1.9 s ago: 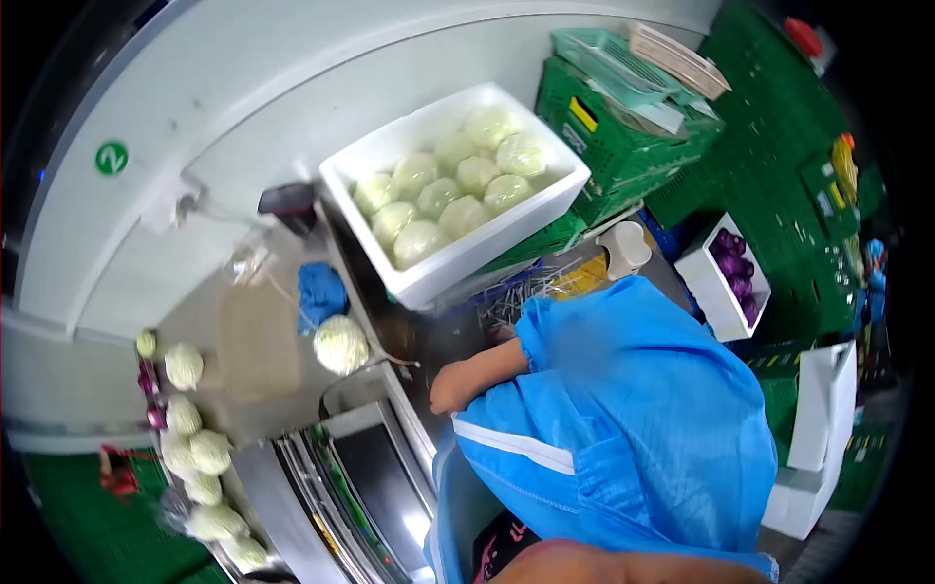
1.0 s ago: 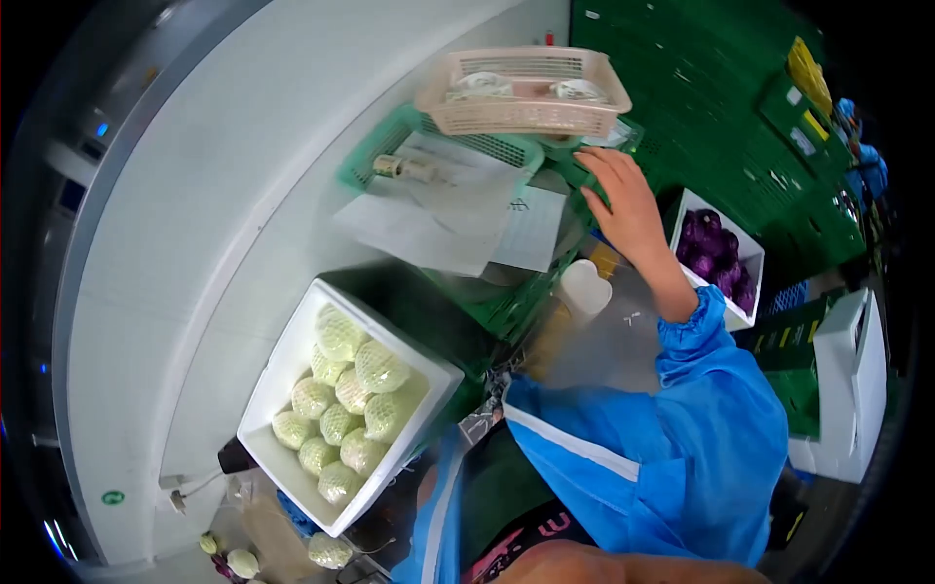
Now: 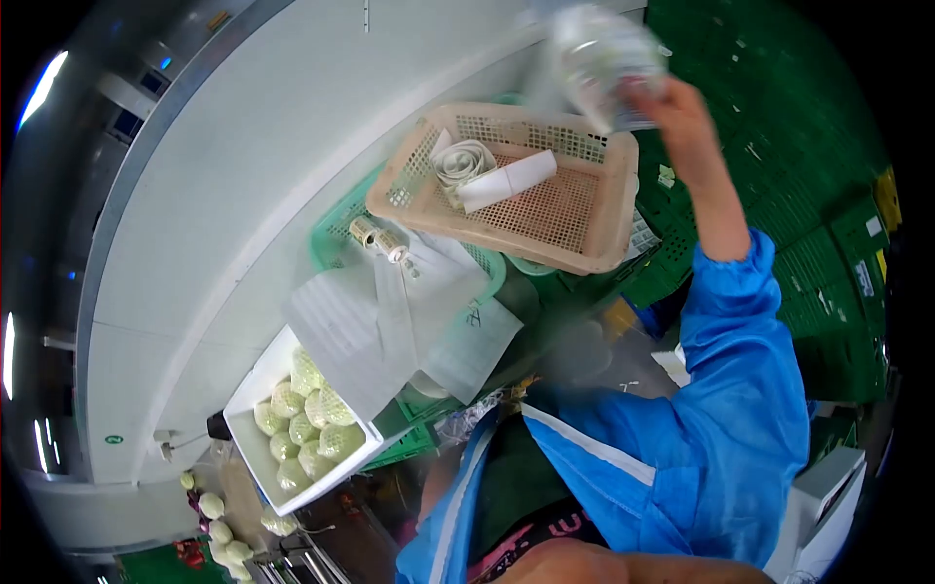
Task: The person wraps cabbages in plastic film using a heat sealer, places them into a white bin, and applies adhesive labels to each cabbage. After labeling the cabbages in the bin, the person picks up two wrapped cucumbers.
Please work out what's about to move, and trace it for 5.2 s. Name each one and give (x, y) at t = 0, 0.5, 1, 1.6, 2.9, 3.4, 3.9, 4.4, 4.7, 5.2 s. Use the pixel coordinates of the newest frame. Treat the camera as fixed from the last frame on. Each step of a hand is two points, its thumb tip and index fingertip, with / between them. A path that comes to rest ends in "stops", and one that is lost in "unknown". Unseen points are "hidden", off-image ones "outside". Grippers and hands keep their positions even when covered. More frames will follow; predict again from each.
strip of large printed product labels: (602, 61) (443, 405) (367, 469) outside outside (266, 583) (279, 525) (258, 502) (262, 505) (279, 512)
left hand: (465, 461)/(462, 445) (522, 426)/(503, 371) (398, 492)/(382, 471) outside outside (284, 580)/(278, 574) (285, 519)/(286, 516) (265, 509)/(249, 495) (272, 507)/(257, 492) (284, 509)/(272, 492)
right hand: (629, 91)/(611, 85) (535, 432)/(532, 414) (492, 484)/(494, 467) (428, 576)/(418, 563) outside outside (271, 516)/(267, 516) (244, 416)/(246, 417) (251, 503)/(248, 500) (257, 470)/(256, 465)

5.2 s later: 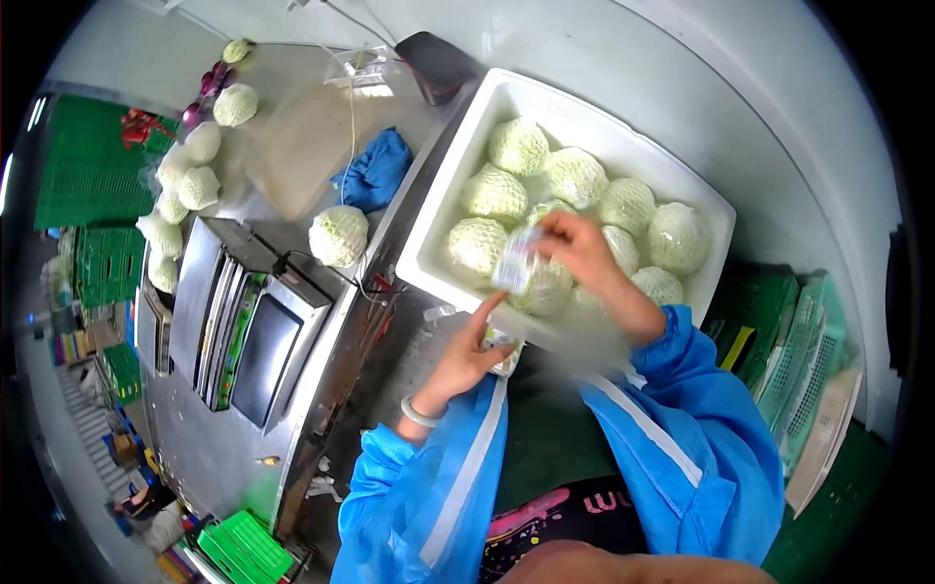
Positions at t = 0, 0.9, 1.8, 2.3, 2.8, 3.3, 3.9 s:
strip of large printed product labels: (501, 352) (423, 261) (453, 275) (437, 275) (421, 272) (441, 286) (434, 303)
left hand: (510, 351)/(505, 295) (428, 274)/(429, 242) (446, 270)/(443, 267) (440, 285)/(436, 281) (423, 282)/(430, 273) (434, 287)/(432, 275) (430, 290)/(428, 296)
right hand: (533, 247)/(531, 232) (514, 161)/(511, 139) (464, 267)/(467, 252) (460, 260)/(461, 252) (503, 188)/(509, 163) (449, 287)/(455, 272) (448, 294)/(450, 281)

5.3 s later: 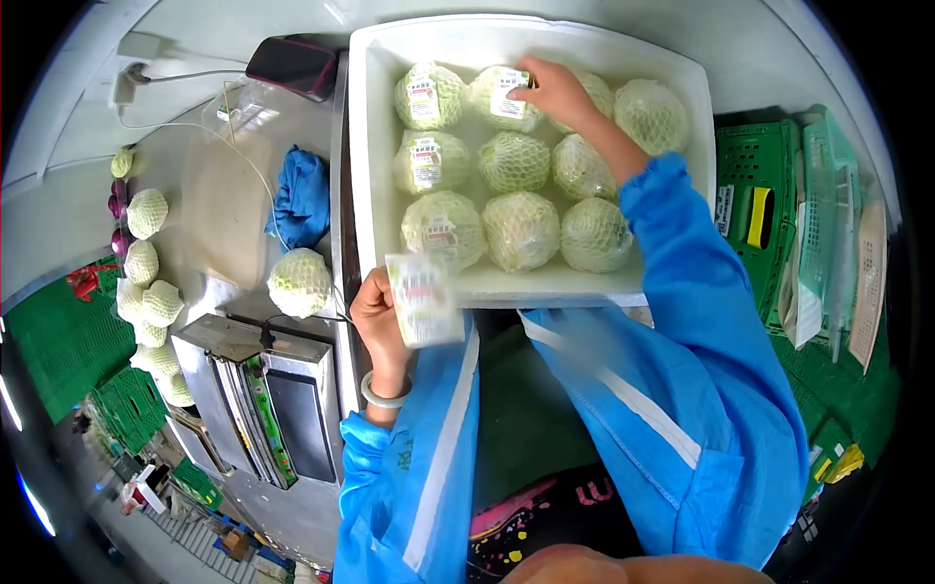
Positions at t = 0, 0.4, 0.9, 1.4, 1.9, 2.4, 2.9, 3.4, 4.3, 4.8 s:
strip of large printed product labels: (425, 298) (434, 280) (463, 284) (465, 281) (463, 306) (514, 300) (567, 308) (559, 343) (552, 307) (562, 278)
left hand: (416, 284)/(403, 297) (411, 267)/(416, 256) (421, 271)/(408, 291) (441, 267)/(448, 254) (438, 273)/(417, 289) (478, 288)/(490, 277) (546, 298)/(570, 276) (539, 327)/(537, 331) (528, 288)/(516, 297) (533, 258)/(544, 243)
right hand: (511, 90)/(519, 71) (468, 202)/(460, 183) (537, 127)/(540, 114) (488, 253)/(476, 232) (529, 241)/(523, 215) (531, 299)/(529, 281) (580, 320)/(571, 295) (616, 255)/(617, 229) (602, 167)/(602, 142) (579, 261)/(568, 238)

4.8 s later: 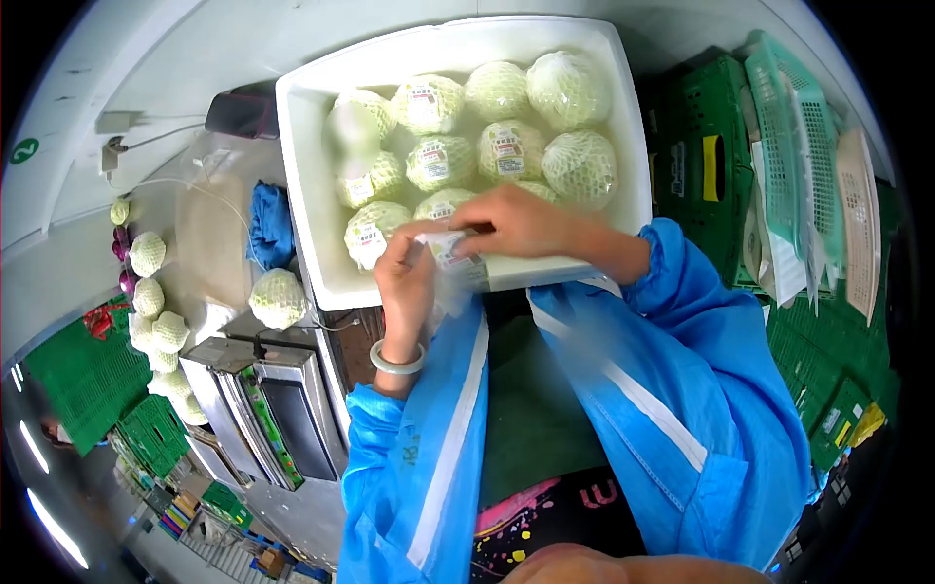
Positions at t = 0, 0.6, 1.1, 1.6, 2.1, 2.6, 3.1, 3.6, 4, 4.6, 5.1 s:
strip of large printed product labels: (454, 263) (432, 258) (480, 261) (489, 260) (480, 263) (492, 286) (512, 330) (435, 377) (370, 382) hidden hidden
left hand: (430, 249)/(434, 234) (406, 237)/(411, 211) (449, 234)/(453, 224) (458, 243)/(456, 247) (453, 244)/(457, 215) (472, 251)/(457, 276) (486, 321)/(490, 305) (420, 384)/(415, 370) (350, 384)/(357, 377) (349, 354)/(348, 345) (408, 285)/(398, 275)
right hand: (461, 244)/(453, 225) (505, 87)/(497, 71) (509, 176)/(508, 165) (562, 116)/(561, 100) (546, 153)/(543, 132) (597, 178)/(597, 154) (539, 327)/(529, 299) (434, 378)/(429, 362) (360, 373)/(361, 362) (429, 375)/(426, 365) (836, 324)/(847, 308)

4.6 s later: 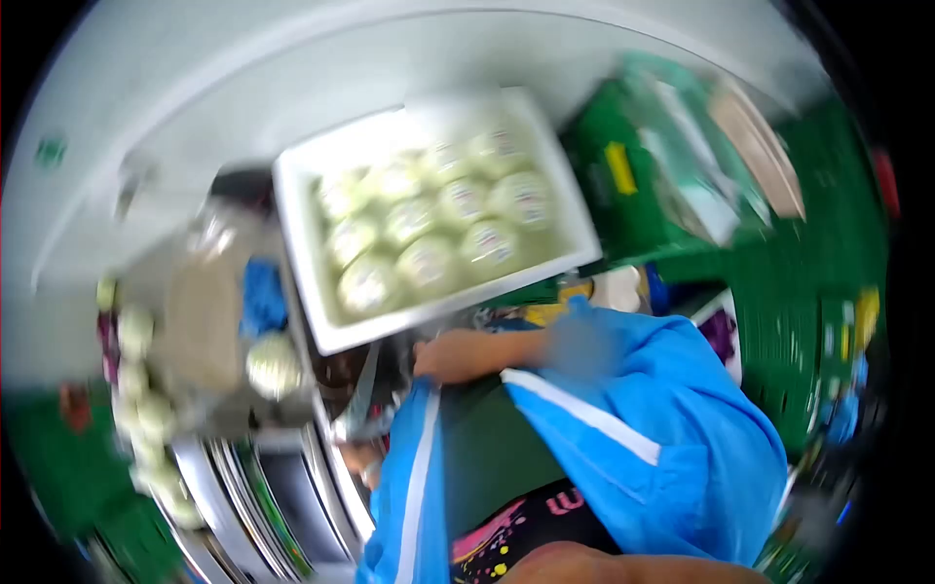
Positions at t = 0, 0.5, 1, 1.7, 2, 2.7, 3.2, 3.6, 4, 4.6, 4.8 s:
strip of small green stickers: hidden hidden (683, 150) (683, 150) (685, 153) (631, 257) (474, 298) (508, 293) (509, 285) (521, 283) (521, 282)
left hand: (346, 425)/(343, 419) (395, 341)/(384, 335) (406, 364)/(391, 360) (489, 308)/(482, 305) (580, 286)/(571, 279) (672, 254)/(665, 241) (403, 309)/(355, 310) (533, 295)/(525, 276) (527, 266)/(527, 254) (533, 263)/(538, 263) (540, 258)/(545, 262)
right hand: (435, 383)/(430, 377) (739, 189)/(740, 174) (767, 128)/(766, 119) (734, 200)/(724, 178) (720, 201)/(721, 186) (689, 248)/(698, 220) (582, 284)/(567, 280) (549, 271)/(543, 256) (550, 268)/(545, 239) (558, 254)/(552, 244) (555, 227)/(550, 227)

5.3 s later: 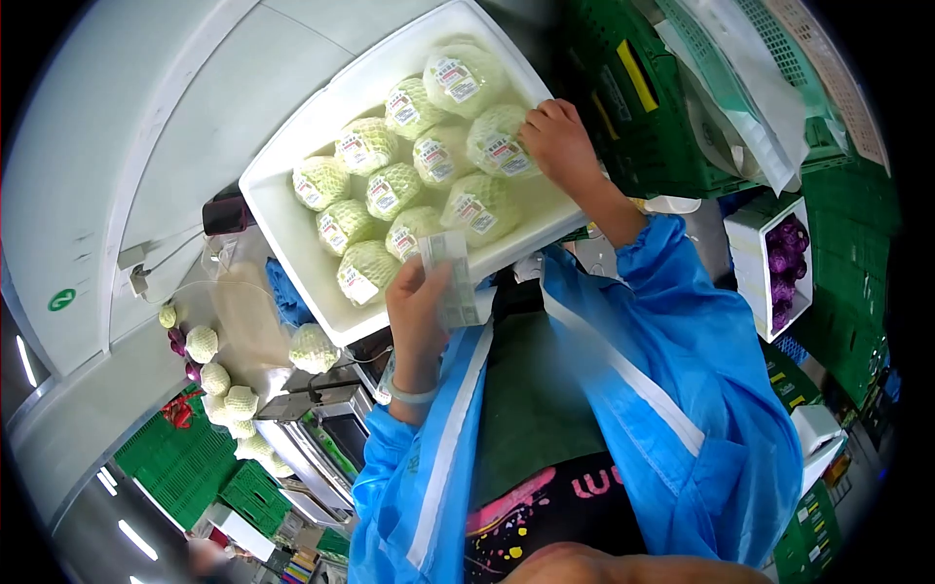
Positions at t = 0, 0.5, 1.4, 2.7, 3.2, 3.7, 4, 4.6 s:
strip of small green stickers: (451, 280) (454, 305) (446, 292) (384, 297) (428, 300) (420, 291) (406, 306) (368, 320)
left hand: (443, 264)/(447, 252) (437, 277)/(462, 273) (446, 290)/(440, 243) (378, 280)/(382, 296) (429, 290)/(418, 296) (414, 278)/(413, 289) (403, 291)/(407, 289) (359, 296)/(367, 306)
right hand: (531, 143)/(526, 133) (466, 278)/(445, 259) (490, 80)/(489, 72) (456, 135)/(458, 130) (441, 247)/(440, 236) (503, 196)/(510, 184) (422, 293)/(425, 276) (424, 224)/(428, 214)

